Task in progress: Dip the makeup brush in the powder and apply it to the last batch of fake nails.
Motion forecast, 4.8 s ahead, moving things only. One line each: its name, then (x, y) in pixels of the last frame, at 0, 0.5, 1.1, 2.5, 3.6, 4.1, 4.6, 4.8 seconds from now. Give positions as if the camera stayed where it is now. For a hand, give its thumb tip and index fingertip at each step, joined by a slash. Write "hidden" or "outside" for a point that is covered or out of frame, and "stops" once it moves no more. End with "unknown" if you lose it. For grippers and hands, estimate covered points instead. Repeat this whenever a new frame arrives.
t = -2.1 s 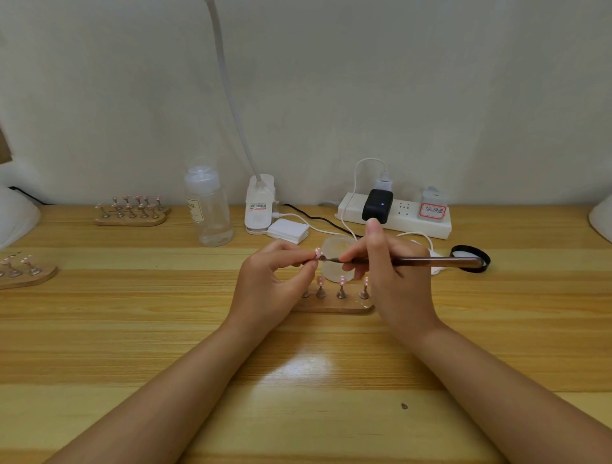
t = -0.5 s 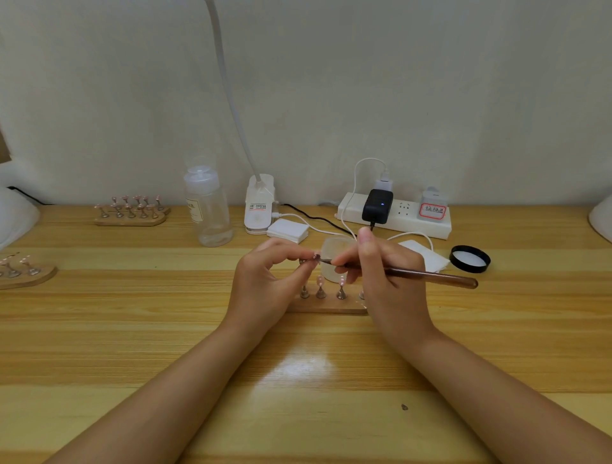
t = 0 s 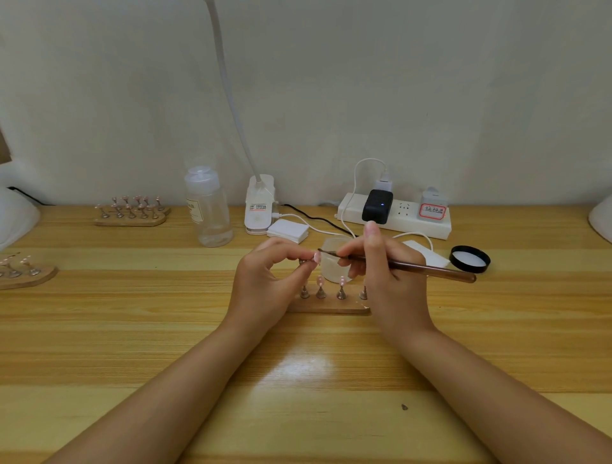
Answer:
brown-handled nail brush: (397, 265) (399, 266) (401, 266) (397, 266) (400, 267) (410, 265) stops
right hand: (369, 223)/(338, 252) (372, 222)/(338, 249) (373, 224)/(339, 252) (367, 221)/(333, 256) (375, 223)/(340, 250) (383, 225)/(344, 254) (375, 227)/(338, 264) (381, 223)/(342, 252)

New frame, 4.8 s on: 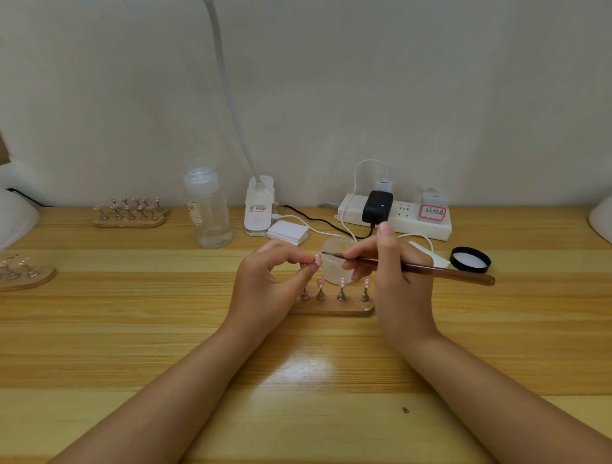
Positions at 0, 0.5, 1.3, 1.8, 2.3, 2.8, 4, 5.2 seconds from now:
brown-handled nail brush: (407, 267) (408, 270) (400, 266) (407, 263) (398, 266) (395, 268) (409, 207) (402, 208)
right hand: (381, 225)/(343, 253) (377, 229)/(340, 265) (375, 221)/(338, 253) (379, 222)/(344, 255) (370, 226)/(335, 268) (370, 229)/(333, 270) (362, 194)/(376, 214) (369, 193)/(380, 214)

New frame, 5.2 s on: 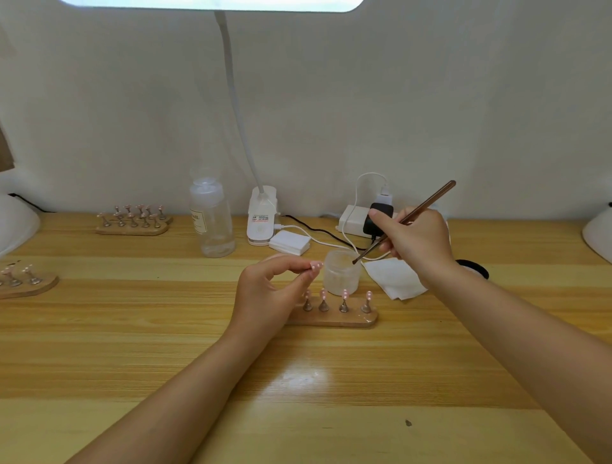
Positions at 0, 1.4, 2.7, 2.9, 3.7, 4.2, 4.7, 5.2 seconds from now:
brown-handled nail brush: (404, 222) (414, 227) (391, 274) (390, 275) (390, 275) (424, 261) (417, 269) (403, 276)
right hand: (372, 206)/(382, 227) (386, 206)/(392, 228) (357, 236)/(328, 255) (354, 238)/(326, 255) (351, 236)/(324, 258) (388, 224)/(360, 255) (379, 240)/(362, 266) (358, 236)/(338, 257)

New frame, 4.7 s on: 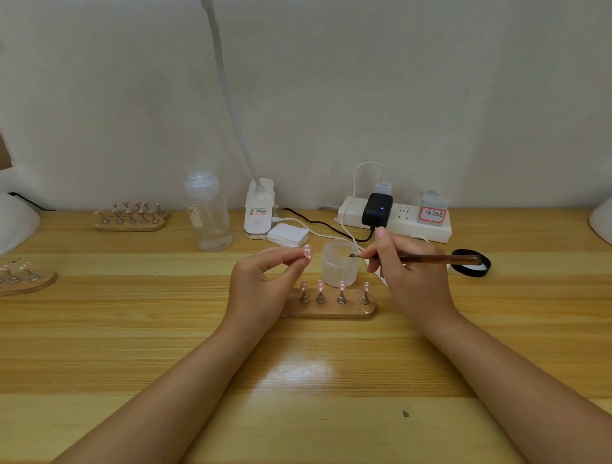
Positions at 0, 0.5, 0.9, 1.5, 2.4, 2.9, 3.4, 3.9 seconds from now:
brown-handled nail brush: (415, 258) (399, 265) (390, 270) (384, 261) (392, 260) (388, 259) (402, 259) (402, 261)
right hand: (375, 229)/(358, 256) (352, 225)/(332, 248) (347, 234)/(323, 256) (343, 225)/(319, 253) (355, 223)/(328, 257) (352, 220)/(322, 250) (369, 217)/(334, 249) (371, 221)/(332, 258)

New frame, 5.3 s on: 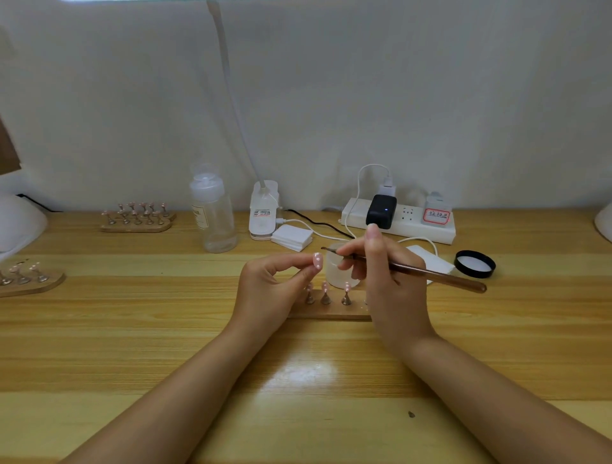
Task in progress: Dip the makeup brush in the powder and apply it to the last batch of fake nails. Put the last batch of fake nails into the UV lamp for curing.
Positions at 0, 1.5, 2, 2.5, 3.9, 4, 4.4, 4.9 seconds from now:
brown-handled nail brush: (404, 268) (406, 272) (460, 259) (417, 284) (391, 294) stops
pink fake nail on metal peg: (317, 261) (318, 259) (286, 269) (289, 291) (337, 241) (399, 226) (603, 223) outside
wooden holder with row of pink nails: (329, 310) (329, 310) (329, 310) (329, 310) (398, 249) (475, 229) outside outside
left hand: (320, 265)/(322, 250) (316, 265)/(322, 251) (297, 271)/(298, 268) (297, 296)/(299, 294) (381, 271)/(359, 211) (447, 254)/(409, 194) outside/(595, 202) outside
right hand: (370, 229)/(335, 254) (368, 235)/(339, 266) (414, 216)/(390, 237) (396, 269)/(383, 246) (446, 239)/(438, 251) (482, 227)/(470, 241) outside outside

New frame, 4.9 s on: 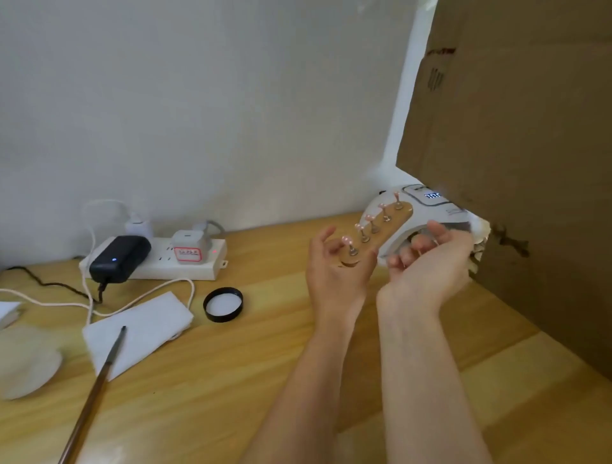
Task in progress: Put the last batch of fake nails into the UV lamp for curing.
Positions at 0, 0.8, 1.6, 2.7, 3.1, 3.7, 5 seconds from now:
pink fake nail on metal peg: (349, 245) (367, 249) (372, 250) (374, 249) (371, 255) (388, 248) hidden
wooden holder with row of pink nails: (375, 232) (393, 246) (398, 249) (399, 249) (397, 255) (418, 265) (428, 243)
left hand: (378, 246)/(341, 224) (390, 262)/(367, 236) (398, 262)/(373, 236) (399, 264)/(373, 235) (396, 269)/(371, 237) (383, 265)/(355, 233) (359, 260)/(354, 241)
right hand: (439, 232)/(426, 223) (433, 251)/(432, 251) (435, 267)/(452, 286) (444, 252)/(436, 270) (443, 246)/(426, 249) (455, 272)/(450, 272) (434, 243)/(436, 235)

